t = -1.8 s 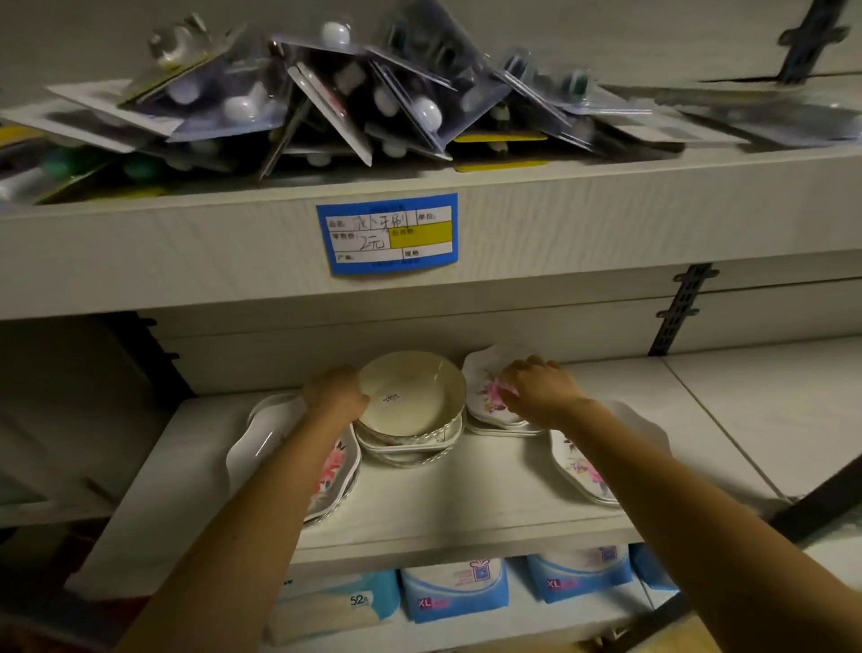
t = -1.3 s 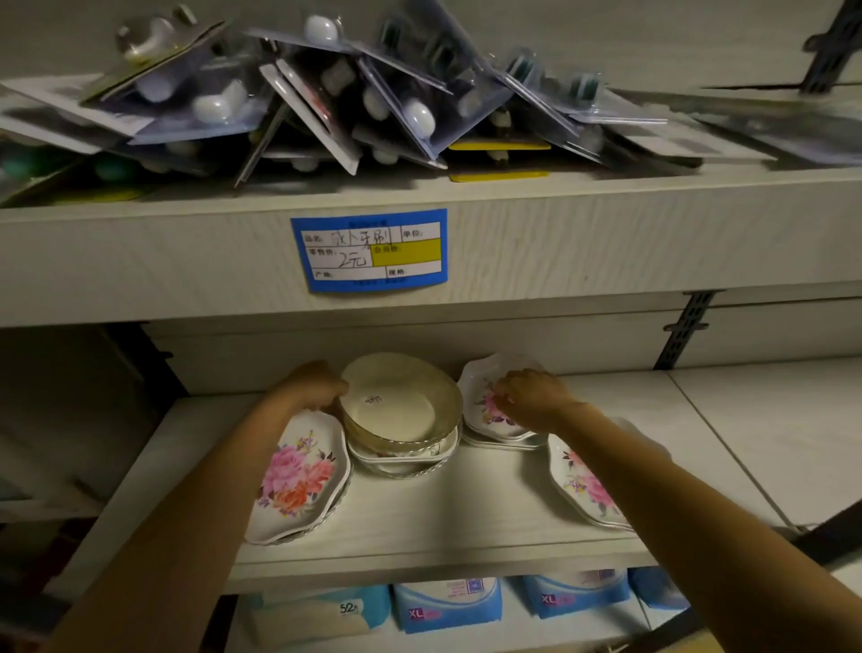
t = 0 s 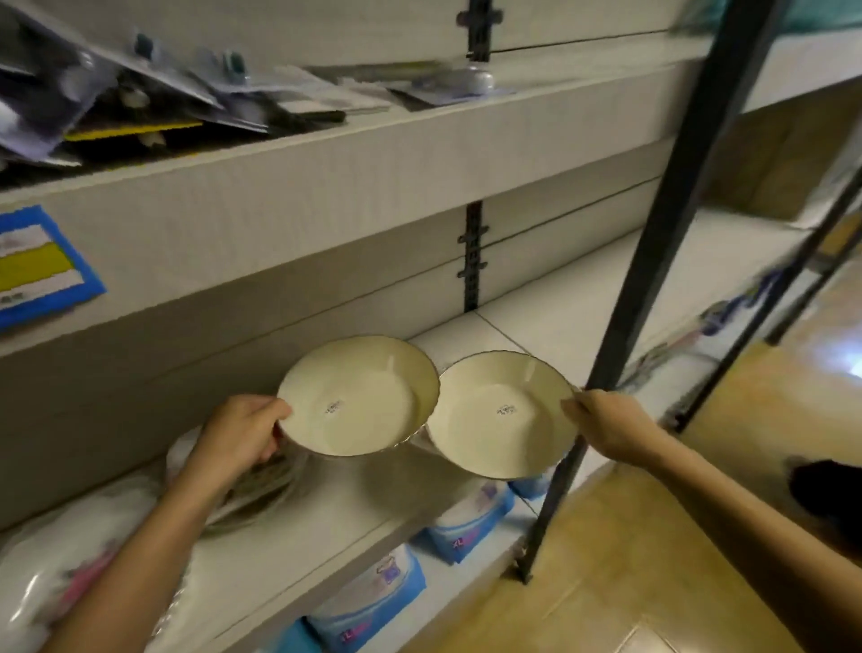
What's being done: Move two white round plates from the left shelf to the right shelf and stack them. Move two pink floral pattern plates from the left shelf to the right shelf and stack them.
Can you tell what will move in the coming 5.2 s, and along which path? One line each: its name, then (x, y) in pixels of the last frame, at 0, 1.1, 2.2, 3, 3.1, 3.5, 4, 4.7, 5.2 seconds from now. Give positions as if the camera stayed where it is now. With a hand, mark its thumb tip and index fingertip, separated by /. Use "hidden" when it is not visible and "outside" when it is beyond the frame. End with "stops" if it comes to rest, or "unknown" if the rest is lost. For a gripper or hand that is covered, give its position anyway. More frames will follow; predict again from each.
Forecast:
cream round plate: (358, 394) (742, 362) (611, 281) (593, 277) stops
cream round plate: (502, 413) outside (608, 274) hidden hidden hidden hidden hidden hidden
left hand: (289, 404)/(286, 435) (711, 358)/(728, 381) (612, 295)/(636, 303) (594, 287)/(616, 292) (592, 287)/(616, 295) (631, 288)/(629, 301) (679, 365)/(676, 384) (553, 518)/(553, 550) (402, 466)/(391, 491)
right hand: (564, 399)/(570, 431) outside (638, 261)/(636, 276) (667, 257)/(664, 273) (670, 256)/(666, 270) (670, 264)/(662, 276) (677, 317)/(660, 325) (597, 419)/(578, 411) (486, 382)/(500, 386)

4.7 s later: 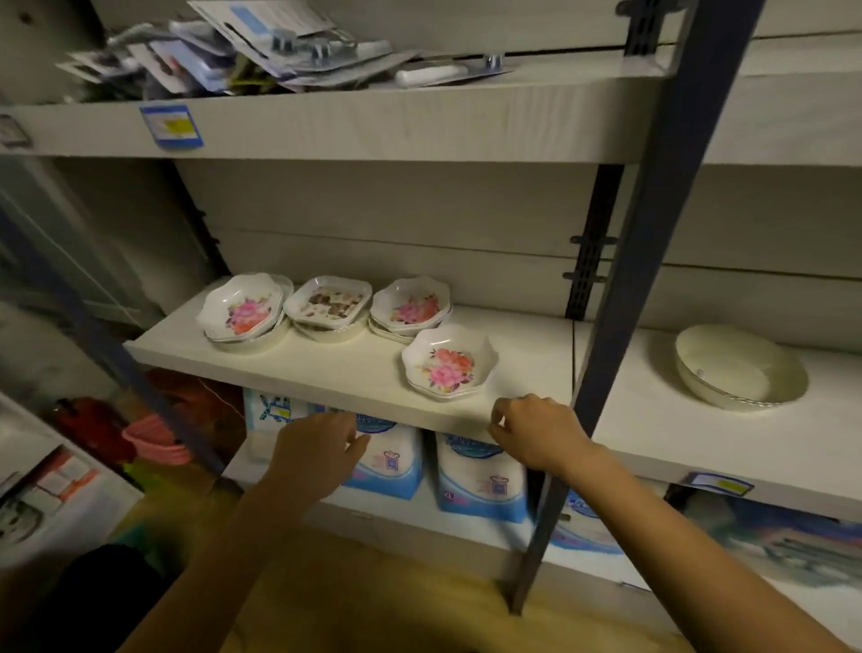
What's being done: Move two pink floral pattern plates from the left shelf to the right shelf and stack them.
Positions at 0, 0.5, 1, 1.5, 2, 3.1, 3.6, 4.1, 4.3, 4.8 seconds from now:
pink floral scalloped plate: (448, 361) (448, 361) (449, 353) (451, 352) (432, 385) outside outside outside outside outside
pink floral scalloped plate: hidden hidden hidden (442, 363) (428, 362) (654, 531) (765, 447) (772, 391) (765, 385) (835, 377)
left hand: (372, 424)/(352, 435) (357, 346)/(339, 353) (368, 334)/(348, 344) (411, 356)/(396, 364) (383, 341)/(366, 348) (586, 491)/(572, 528) (705, 431)/(715, 465) (744, 390)/(753, 423) (735, 393)/(756, 422) (802, 375)/(830, 405)
right hand: (487, 417)/(496, 412) (479, 356)/(499, 373) (490, 354)/(498, 371) (511, 381)/(508, 405) (512, 446)/(496, 474) outside outside outside outside outside

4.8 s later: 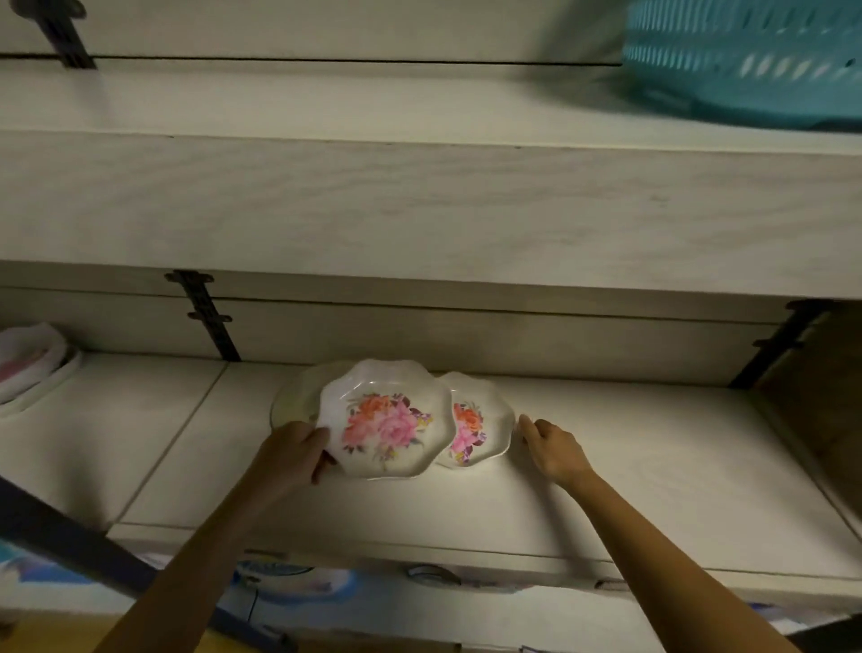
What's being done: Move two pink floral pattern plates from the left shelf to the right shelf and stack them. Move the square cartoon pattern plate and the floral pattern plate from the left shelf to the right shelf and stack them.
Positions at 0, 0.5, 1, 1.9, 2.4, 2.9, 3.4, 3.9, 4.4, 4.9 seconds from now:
pink floral scalloped plate: (387, 419) (459, 408) stops
pink floral scalloped plate: (23, 361) (23, 361) (23, 361) (23, 361) (23, 361) (23, 361) (23, 361) (14, 361) outside outside
left hand: (326, 427)/(327, 464) (412, 413)/(416, 445) (373, 422)/(353, 440) outside outside outside outside outside outside outside
right hand: (522, 414)/(524, 441) (566, 432)/(561, 462) (492, 441)/(499, 454) outside outside outside outside/(22, 393) outside/(11, 379) outside outside

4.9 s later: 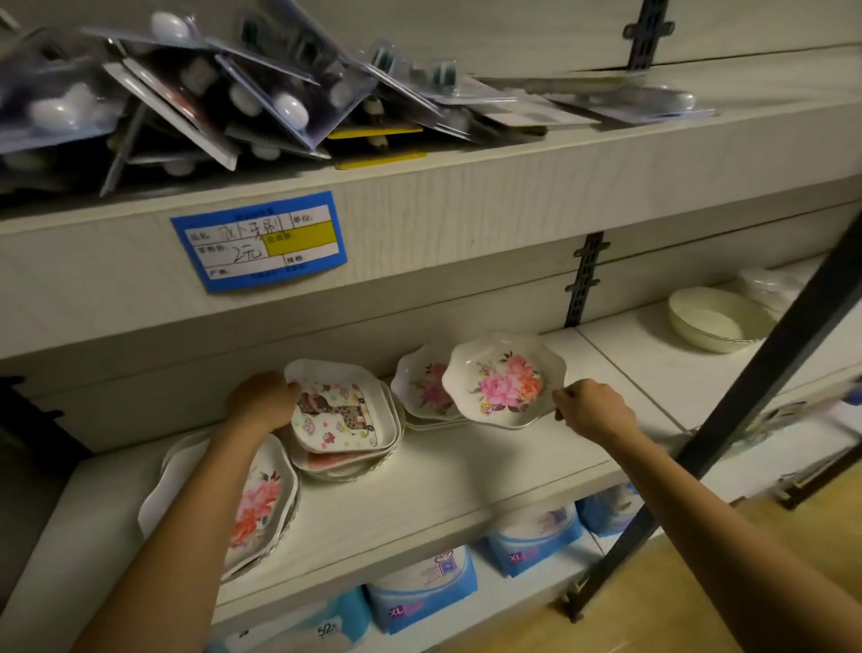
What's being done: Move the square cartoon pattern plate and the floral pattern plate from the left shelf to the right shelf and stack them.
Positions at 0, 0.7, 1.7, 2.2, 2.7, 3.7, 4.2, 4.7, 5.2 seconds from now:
pink floral scalloped plate: (504, 380) (750, 442) outside outside (793, 281) (783, 289) stops
square giraffe cartoon plate: (339, 407) (556, 432) outside (825, 333) (776, 305) (846, 274) (827, 279) stops
left hand: (295, 377)/(282, 396) (493, 396)/(491, 423) (848, 387)/outside (789, 309)/(805, 326) (764, 292)/(757, 310) (833, 258)/(838, 271) (827, 260)/(812, 276) outside/(840, 273) outside
right hand: (555, 389)/(556, 417) (835, 471)/(837, 518) outside outside (844, 284)/(837, 307) outside outside outside outside

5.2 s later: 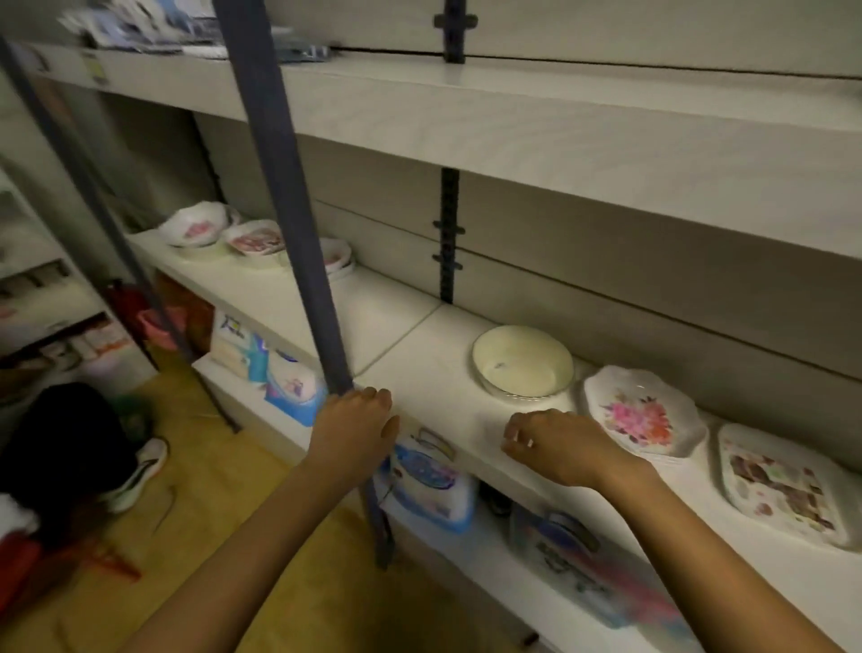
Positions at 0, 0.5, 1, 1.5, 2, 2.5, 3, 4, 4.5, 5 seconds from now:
pink floral scalloped plate: (327, 254) (327, 254) (327, 254) (327, 254) (321, 259) (318, 255) (293, 251) (244, 316) (237, 481) (393, 556)
square pink cat-and-dog cartoon plate: (256, 238) (256, 238) (256, 238) (256, 238) (256, 238) (256, 238) (253, 239) (236, 272) (256, 401) (366, 450)
left hand: (400, 404)/(389, 401) (211, 377)/(211, 372) (173, 297)/(173, 298) (209, 245)/(212, 248) (201, 217)/(207, 224) (241, 215)/(248, 212) (245, 213)/(253, 214) (243, 224)/(241, 234) (274, 327)/(271, 334) (377, 362)/(363, 370)
right hand: (497, 433)/(500, 429) (279, 389)/(295, 387) (231, 301)/(246, 298) (274, 259)/(291, 265) (305, 262)/(318, 277) (307, 261)/(315, 279) (287, 266)/(280, 279) (240, 341)/(237, 363) (227, 563)/(209, 585) outside

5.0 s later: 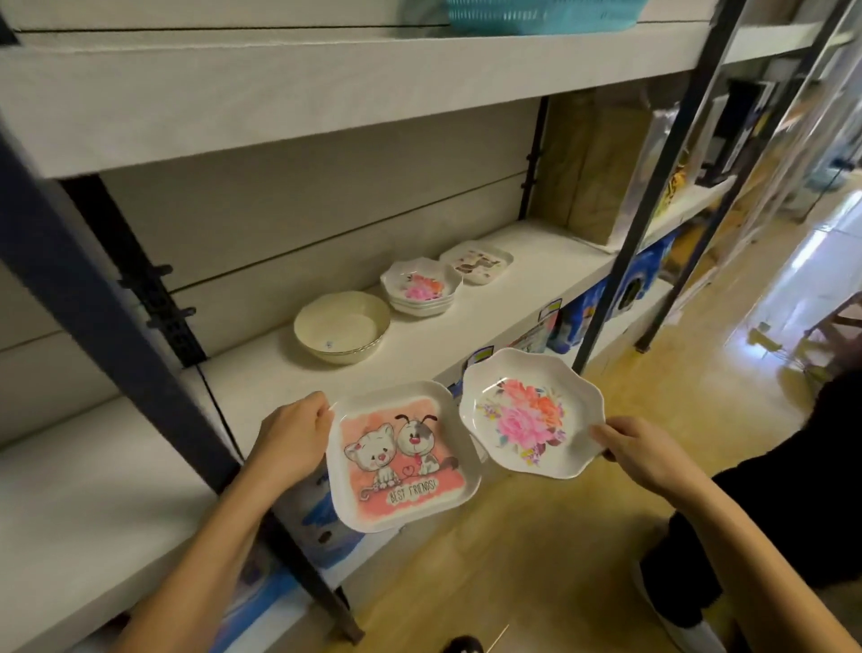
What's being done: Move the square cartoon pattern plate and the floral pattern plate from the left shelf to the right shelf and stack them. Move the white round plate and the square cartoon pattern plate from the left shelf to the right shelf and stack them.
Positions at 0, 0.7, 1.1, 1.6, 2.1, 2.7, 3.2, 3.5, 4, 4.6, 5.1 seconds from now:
pink floral scalloped plate: (532, 413) (479, 280) (426, 270) (430, 271) (430, 271) (430, 271) (430, 271) (430, 271) (430, 271) hidden hidden
square pink cat-and-dog cartoon plate: (403, 455) (394, 352) (388, 357) (416, 307) (467, 267) (462, 274) (462, 270) (462, 270) (462, 270) hidden hidden
left hand: (324, 401)/(319, 424) (336, 314)/(339, 328) (334, 340)/(343, 351) (376, 274)/(379, 289) (439, 232)/(438, 244) (444, 241)/(431, 249) (459, 240)/(446, 255) (444, 291)/(435, 306) (369, 459)/(348, 488) outside outside
right hand: (587, 421)/(583, 445) (514, 275)/(517, 294) (455, 258)/(461, 275) (484, 247)/(484, 257) (546, 236)/(543, 244) (553, 228)/(550, 236) (520, 237)/(512, 246) (490, 266)/(489, 276) (417, 387)/(397, 391) (161, 601)/(131, 600) outside

